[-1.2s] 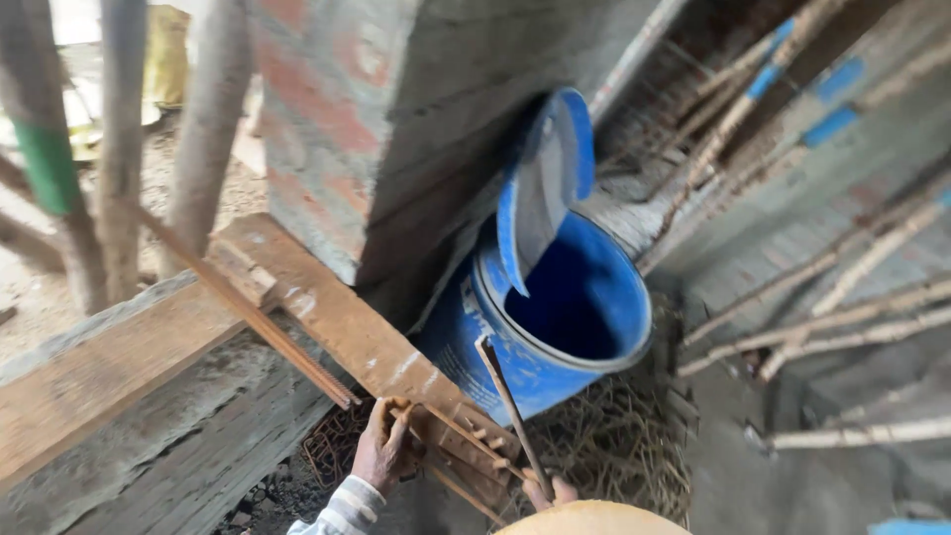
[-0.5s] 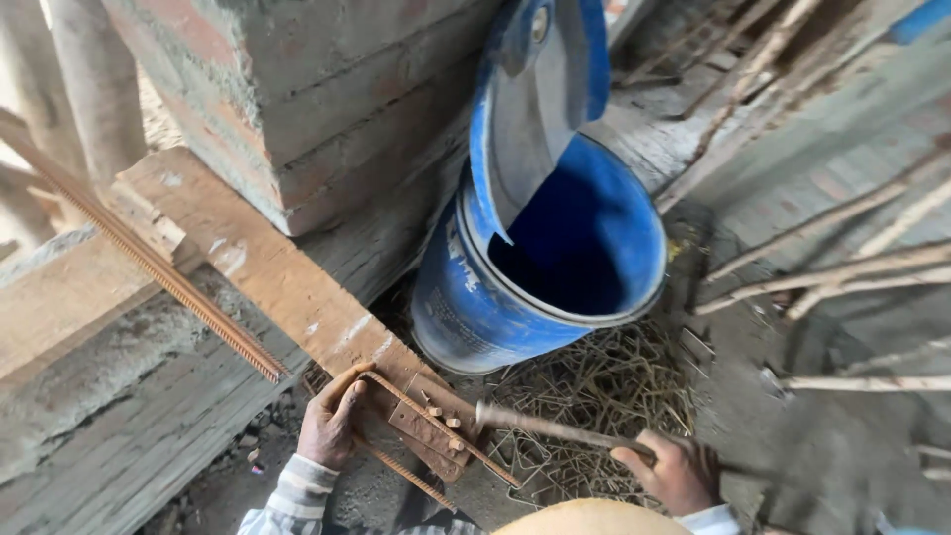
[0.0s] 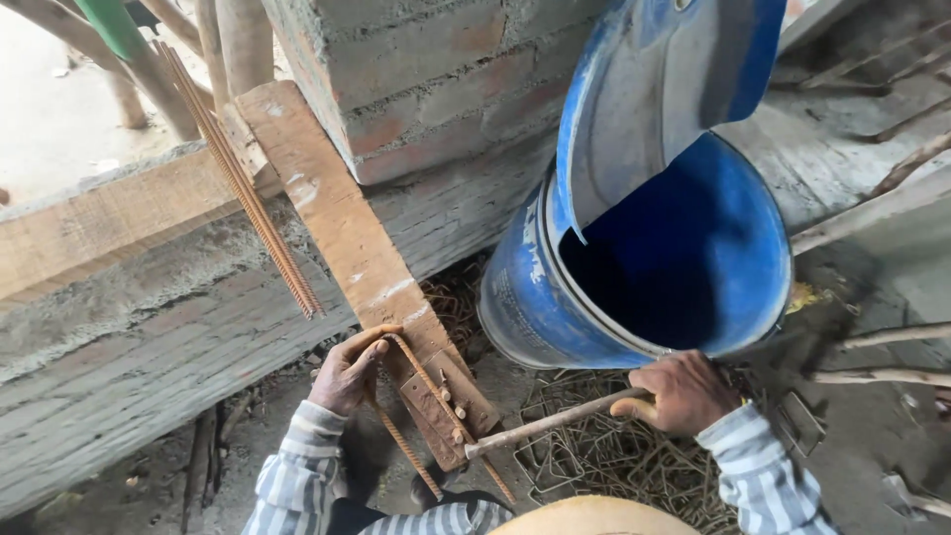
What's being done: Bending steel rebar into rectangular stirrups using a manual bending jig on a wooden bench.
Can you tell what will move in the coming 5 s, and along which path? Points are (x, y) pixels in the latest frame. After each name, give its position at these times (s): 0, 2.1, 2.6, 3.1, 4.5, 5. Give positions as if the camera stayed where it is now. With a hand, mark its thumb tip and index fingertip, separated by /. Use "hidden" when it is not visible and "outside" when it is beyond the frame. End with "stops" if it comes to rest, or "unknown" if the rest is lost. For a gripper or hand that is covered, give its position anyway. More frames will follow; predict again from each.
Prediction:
steel bending lever: (602, 404) hidden (506, 500) (544, 417) (613, 436) (609, 389)
rusty ribbed rebar piece: (419, 372) (437, 356) (428, 357) (414, 418) (405, 394) (398, 401)
left hand: (383, 345)/(398, 334) (395, 326)/(413, 311) (360, 351)/(380, 338) (372, 422)/(381, 409) (370, 428)/(374, 423) (362, 438)/(370, 437)

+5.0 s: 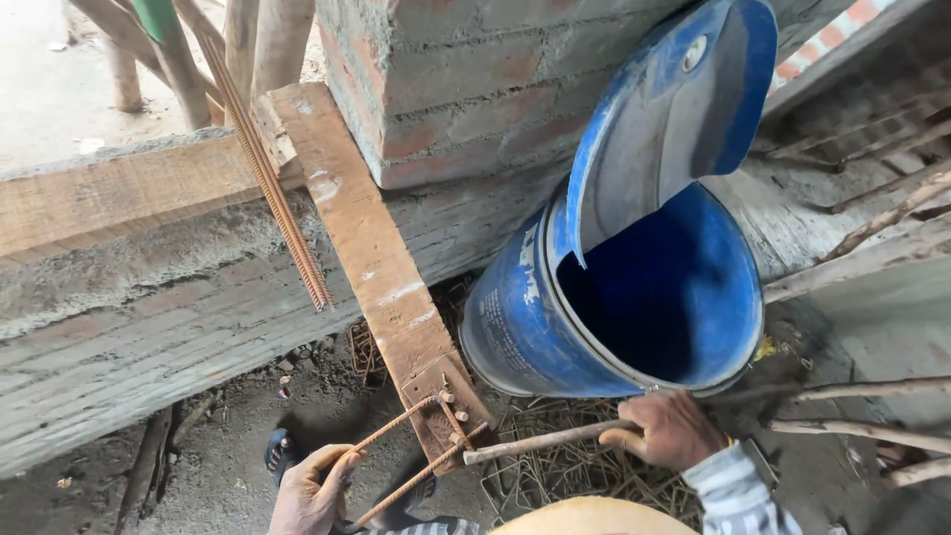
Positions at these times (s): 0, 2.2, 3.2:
steel bending lever: (609, 428) (513, 443) (467, 412)
rusty ribbed rebar piece: (392, 424) (437, 400) (437, 375)
right hand: (603, 445)/(634, 429) (496, 458)/(496, 440) (477, 441)/(479, 436)

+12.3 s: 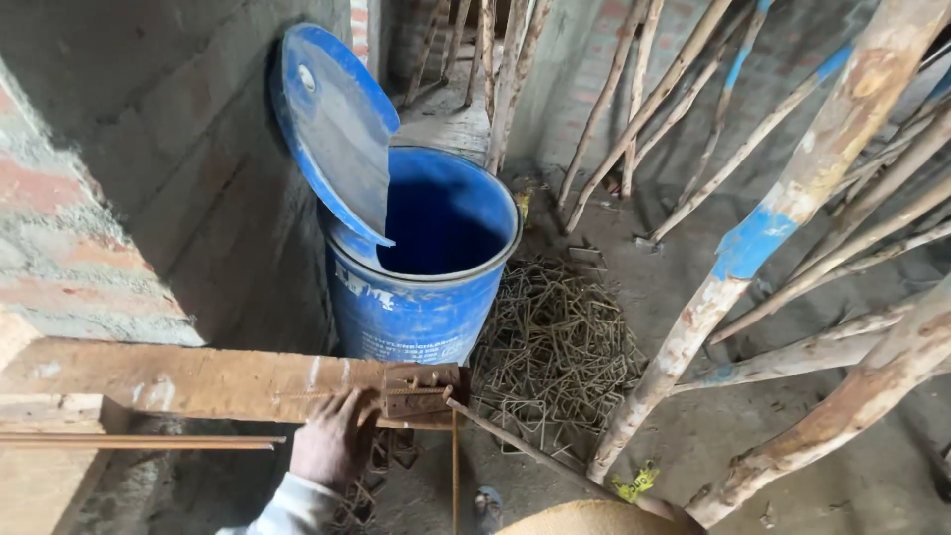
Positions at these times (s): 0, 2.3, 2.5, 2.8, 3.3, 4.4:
steel bending lever: hidden (471, 364) (474, 360) (552, 328) (521, 290) (572, 377)
rusty ribbed rebar piece: (453, 424) (411, 420) (416, 413) (419, 439) (424, 474) (391, 410)

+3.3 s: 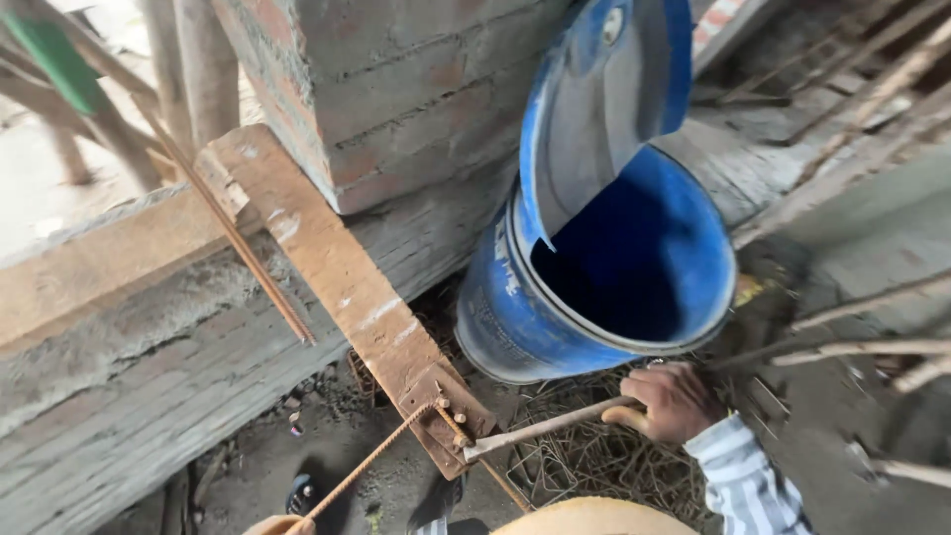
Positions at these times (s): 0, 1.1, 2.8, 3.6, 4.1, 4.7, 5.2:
steel bending lever: (602, 407) (579, 501) hidden (503, 373) (509, 377) (518, 383) (607, 459)
rusty ribbed rebar piece: (404, 427) (410, 376) (437, 376) (427, 384) (431, 366) (429, 369) (422, 377)
left hand: (308, 523)/(306, 525) (305, 484)/(320, 489) (436, 383)/(429, 356) (396, 380)/(394, 394) (383, 364)/(396, 373) (377, 357)/(378, 337) (382, 348)/(388, 338)
right hand: (607, 417)/(636, 401) outside unknown

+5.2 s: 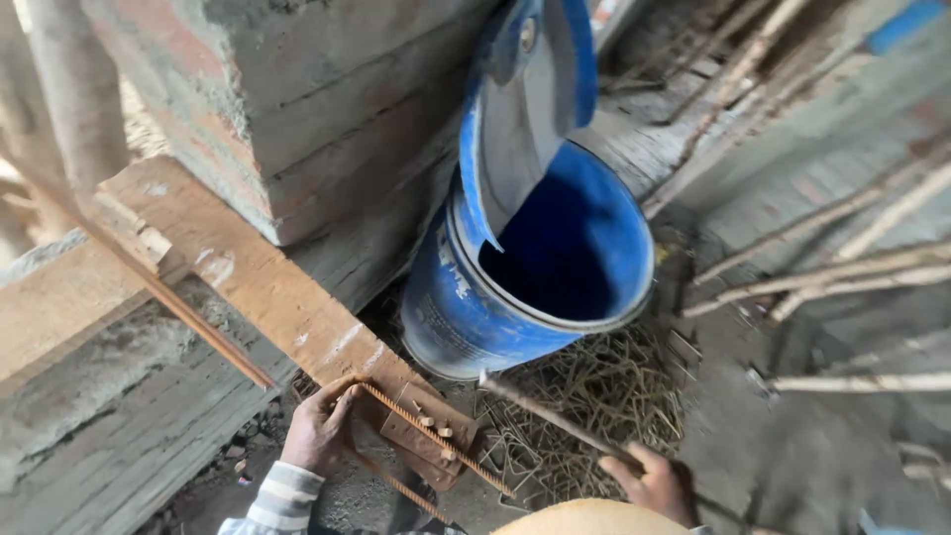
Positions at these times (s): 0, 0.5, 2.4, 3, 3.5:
steel bending lever: (597, 444) (570, 380) outside (517, 409) (467, 386)
rusty ribbed rebar piece: (401, 412) (400, 424) (390, 412) (408, 477) (390, 459)
left hand: (352, 392)/(356, 379) (355, 403)/(361, 394) (340, 407)/(352, 408) unknown
right hand: (603, 457)/(618, 459) (580, 384)/(599, 360) outside (505, 459)/(499, 445) (483, 441)/(475, 428)

